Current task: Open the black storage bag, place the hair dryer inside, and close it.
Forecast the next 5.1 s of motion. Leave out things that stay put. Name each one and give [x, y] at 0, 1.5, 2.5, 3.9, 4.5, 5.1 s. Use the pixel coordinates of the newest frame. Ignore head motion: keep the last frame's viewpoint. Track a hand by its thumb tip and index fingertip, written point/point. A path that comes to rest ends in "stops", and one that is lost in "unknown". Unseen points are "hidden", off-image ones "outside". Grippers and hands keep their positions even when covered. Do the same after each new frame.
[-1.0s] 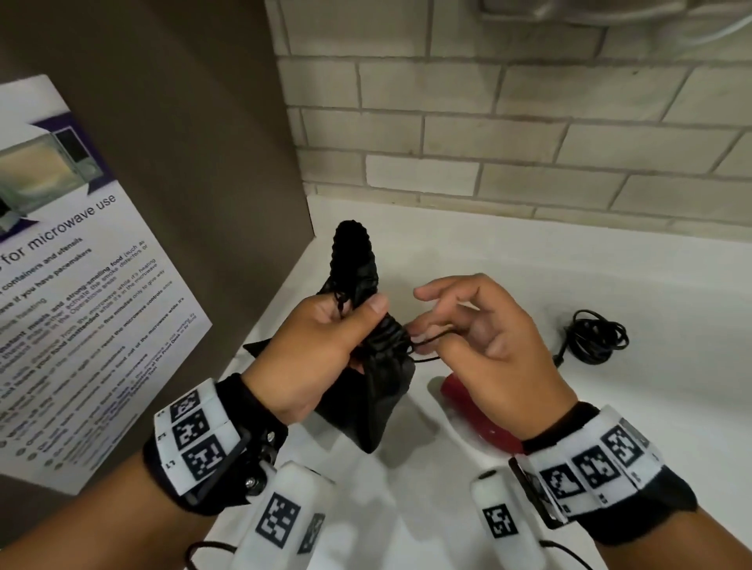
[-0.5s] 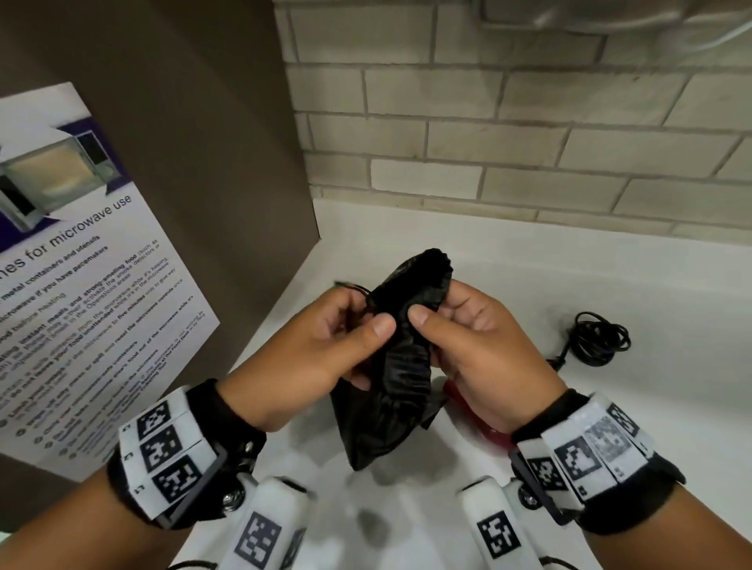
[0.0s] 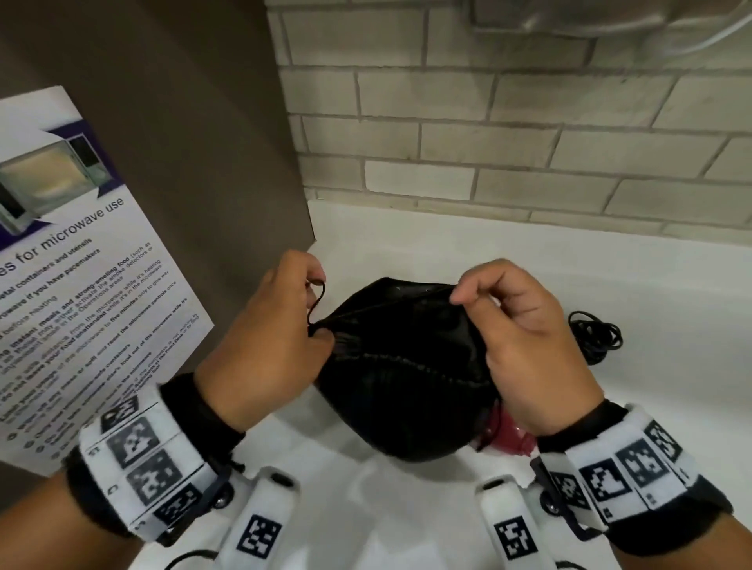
black drawstring storage bag: [402, 370] [368, 434] [363, 440] [374, 457] [370, 470] [403, 397]
red hair dryer with black cord: [508, 431] [508, 431] [508, 431] [565, 431] [513, 425] hidden
left hand: [321, 328]/[326, 283] [337, 375]/[348, 298] [337, 373]/[369, 351] [369, 426]/[390, 321] [394, 440]/[408, 306] [440, 446]/[472, 317]
right hand: [463, 303]/[452, 307] [480, 372]/[473, 327] [551, 411]/[521, 387] [653, 379]/[631, 371] [614, 376]/[560, 366] [464, 364]/[460, 374]

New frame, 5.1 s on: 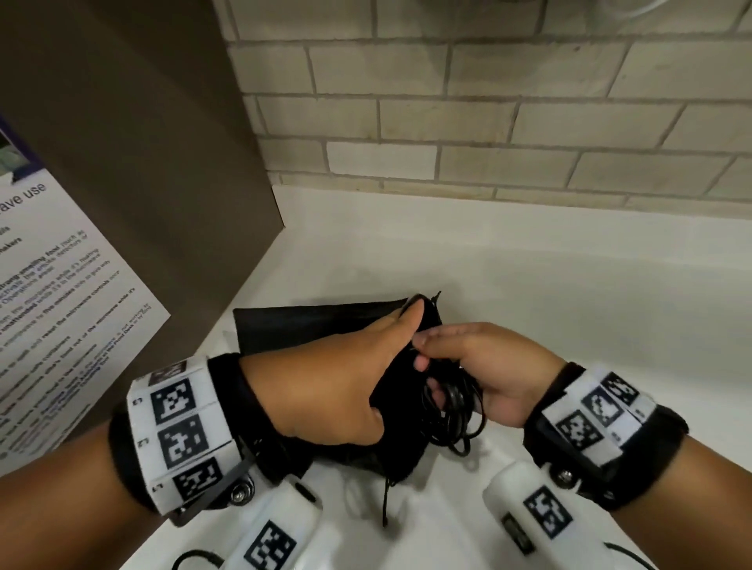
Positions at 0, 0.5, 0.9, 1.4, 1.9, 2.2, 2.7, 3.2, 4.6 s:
black drawstring storage bag: [347, 376] [340, 329] [315, 316] [363, 330] [343, 303] [312, 272] [257, 331] [302, 341] [304, 244]
left hand: [384, 423]/[417, 294] [404, 439]/[443, 328] [397, 362]/[391, 264] [413, 268]/[403, 271] [365, 219]/[354, 224] [321, 169]/[304, 177] [231, 186]/[209, 207] [288, 223]/[276, 230] [336, 277]/[330, 235]
right hand: [413, 342]/[407, 352] [414, 321]/[395, 323] [388, 336]/[368, 345] [413, 334]/[404, 324] [385, 311]/[393, 313] [367, 278]/[382, 282] [336, 250]/[335, 243] [365, 268]/[357, 261] [452, 415]/[450, 378]

